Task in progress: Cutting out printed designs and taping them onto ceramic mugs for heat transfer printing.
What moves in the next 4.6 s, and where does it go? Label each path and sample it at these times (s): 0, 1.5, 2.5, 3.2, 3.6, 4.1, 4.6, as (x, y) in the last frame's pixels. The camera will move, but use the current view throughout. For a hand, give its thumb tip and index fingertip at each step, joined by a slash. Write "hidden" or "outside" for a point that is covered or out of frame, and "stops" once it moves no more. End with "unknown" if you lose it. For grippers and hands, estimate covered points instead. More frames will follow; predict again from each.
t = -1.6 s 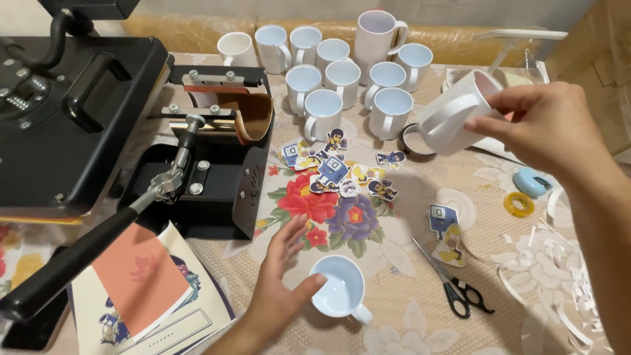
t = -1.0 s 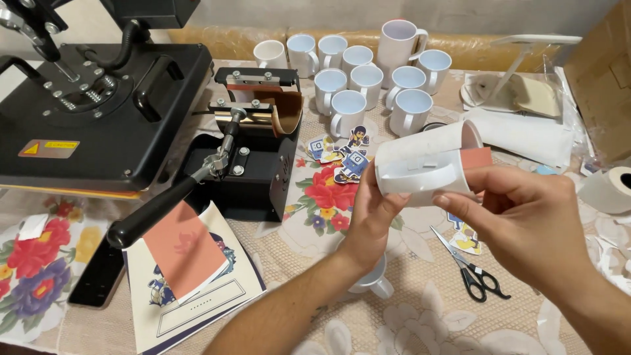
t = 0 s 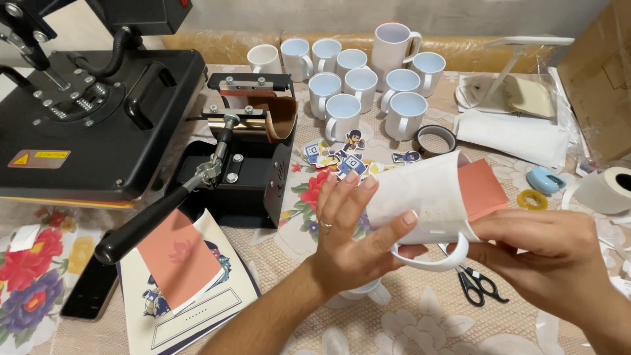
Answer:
paper-wrapped mug with pink slip: (422, 202) (456, 91) (445, 97) stops
blue and yellow cartoon cutouts: (458, 232) (458, 232) (452, 227) (391, 163) (365, 163) stops
left hand: (423, 249)/(412, 218) (321, 262)/(312, 228) (310, 254)/(321, 224) (306, 250)/(318, 220) (308, 249)/(320, 223) (309, 237)/(321, 225) (302, 227)/(317, 225)
right hand: (464, 250)/(469, 240) (472, 104)/(458, 102) (453, 227)/(453, 203) (394, 161)/(396, 149) (374, 147)/(383, 134) (518, 314)/(512, 300) outside

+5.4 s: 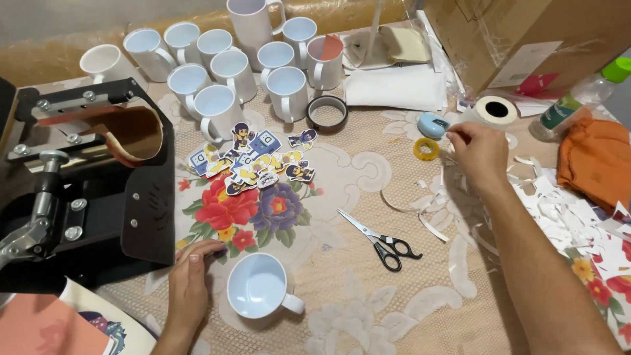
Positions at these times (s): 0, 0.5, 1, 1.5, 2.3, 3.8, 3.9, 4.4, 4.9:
white mug with pale blue inside: (258, 286) (258, 286) (258, 286) (258, 286) (258, 286) (258, 286) (262, 285) (302, 281) (297, 272)
horse rider print sheet: hidden (393, 88) (375, 52) (363, 203) (273, 293) (211, 234) (204, 235) (190, 233) (201, 228)
left hand: (193, 252)/(224, 247) (192, 254)/(224, 249) (189, 254)/(223, 250) (184, 274)/(193, 247) (208, 287)/(199, 273) (192, 292)/(153, 229) (192, 289)/(151, 228) (187, 288)/(143, 233) (199, 285)/(155, 233)
right hand: (449, 133)/(447, 131) (390, 104)/(387, 88) (413, 63)/(407, 65) (393, 169)/(388, 166) (363, 249)/(364, 206) (312, 330)/(303, 292) (297, 335)/(297, 315) (337, 321)/(332, 314) (341, 307)/(336, 296)

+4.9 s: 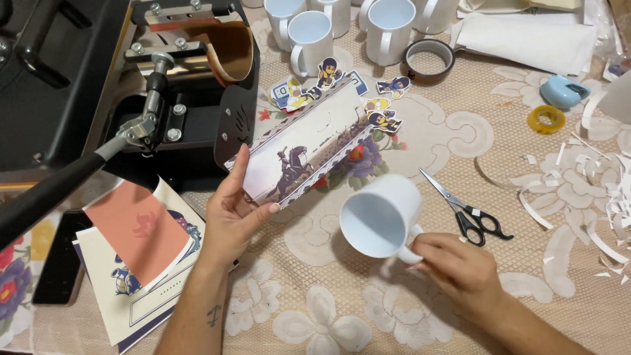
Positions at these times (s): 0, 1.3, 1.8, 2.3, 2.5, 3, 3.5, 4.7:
white mug with pale blue inside: (382, 216) (379, 248) stops
horse rider print sheet: (304, 144) (339, 179) stops
white tape strip: (532, 212) (527, 201) (453, 250) (425, 225) (440, 203) (402, 230) (401, 227) hidden
left hand: (278, 207)/(245, 149) (290, 199)/(289, 178) (393, 256)/(406, 215) (407, 249)/(417, 222) (390, 221)/(393, 185) (391, 249)/(392, 218) (392, 237)/(392, 221) (377, 188)/(373, 157)
right hand: (415, 264)/(410, 253) (541, 222)/(545, 224) (490, 258)/(479, 263) (459, 217)/(461, 234) (469, 204)/(467, 218) (412, 237)/(404, 240) (413, 230)/(416, 223) outside

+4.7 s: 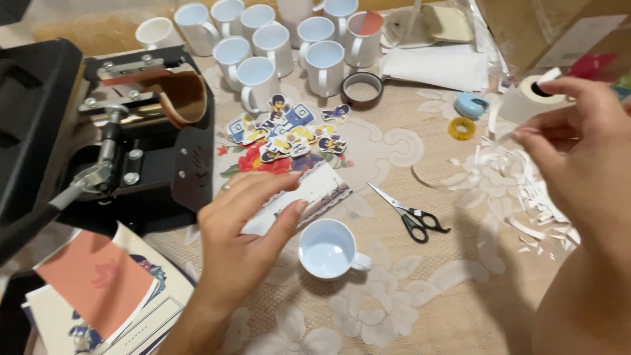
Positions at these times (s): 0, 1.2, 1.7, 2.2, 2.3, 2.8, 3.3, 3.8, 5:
black-handled scissors: (408, 214) (408, 214) (408, 214) (413, 216) (413, 214) (410, 215) (391, 265) (368, 256) (360, 247)
white tape strip: hidden (371, 219) (336, 214) (348, 204) (349, 203) (345, 203) (336, 205) (352, 210) (340, 211)
left hand: (306, 202)/(298, 176) (343, 228)/(348, 211) (333, 219)/(332, 215) (321, 212)/(329, 207) (322, 213)/(330, 209) (317, 212)/(326, 207) (320, 209)/(326, 204) (330, 217)/(333, 214) (328, 213)/(333, 211)
right hand: (512, 138)/(538, 92) (421, 250)/(392, 223) (398, 239)/(400, 187) (436, 243)/(425, 215) (432, 241)/(423, 210) (425, 229)/(413, 201) (388, 314)/(383, 266) (356, 293)/(354, 254) (354, 270)/(356, 239)

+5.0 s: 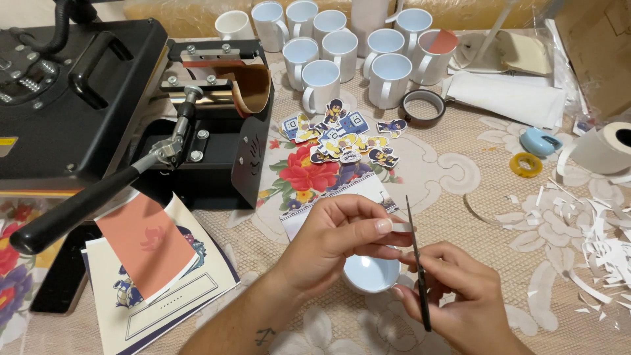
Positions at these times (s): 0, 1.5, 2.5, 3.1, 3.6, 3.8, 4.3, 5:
white mug with pale blue inside: (372, 268) (372, 268) (372, 268) (372, 268) (372, 268) (373, 268) (370, 264) (363, 284)
horse rider print sheet: (335, 202) (335, 202) (345, 211) (341, 218) (356, 237) (352, 242) (371, 222) (353, 246)
black-handled scissors: (419, 268) (473, 244) stops
white tape strip: (400, 227) (390, 165) (287, 136) (260, 178) (320, 211) (337, 206) (351, 193) (360, 212)
small white tape piece: hidden hidden hidden (398, 156) (406, 204) (402, 212) (405, 216) (404, 205)
left hand: (389, 226)/(392, 225) (389, 242)/(383, 168) (322, 203)/(288, 148) (307, 239)/(263, 186) (331, 280)/(320, 218) (352, 300)/(337, 208) (364, 285)/(347, 197) (341, 317)/(355, 215)
right hand: (396, 288)/(406, 257) (471, 272)/(488, 251) (400, 208)/(412, 170) (390, 201)/(402, 161) (409, 256)/(410, 213) (405, 266)/(405, 220) (403, 269)/(409, 224) (395, 291)/(357, 280)

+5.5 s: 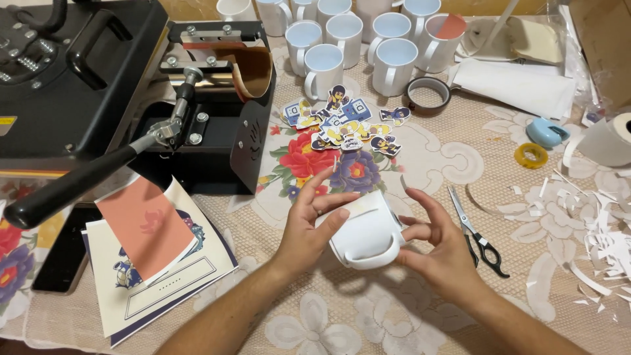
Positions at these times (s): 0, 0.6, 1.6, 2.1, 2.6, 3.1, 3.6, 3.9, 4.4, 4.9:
white mug with pale blue inside: (364, 231) (369, 226) (372, 235) (370, 235) (369, 233) (365, 228) (364, 231) (364, 230) (364, 229) (358, 214)
horse rider print sheet: (363, 204) (369, 205) (374, 215) (370, 216) (374, 215) (372, 209) (371, 212) (370, 210) (371, 209) (363, 220)
white tape strip: (335, 163) (348, 175) (345, 186) (332, 180) (331, 178) (325, 173) (333, 177) (323, 176) (322, 174) (311, 167)
small white tape piece: (403, 182) (398, 198) (441, 192) (410, 200) (437, 200) (403, 199) (398, 203) (398, 201) (399, 199) (416, 177)
left hand: (345, 212)/(332, 170) (363, 259)/(347, 179) (362, 271)/(345, 194) (362, 271)/(331, 185) (360, 264)/(330, 184) (358, 257)/(326, 177) (359, 261)/(332, 183) (359, 262)/(322, 182) (359, 259)/(321, 180) (340, 212)/(309, 174)
right hand: (389, 253)/(408, 190) (380, 255)/(403, 206) (405, 256)/(438, 200) (387, 272)/(408, 206) (399, 275)/(432, 207) (388, 268)/(406, 208) (389, 269)/(401, 211) (390, 267)/(401, 210) (390, 265)/(402, 208) (388, 248)/(418, 185)

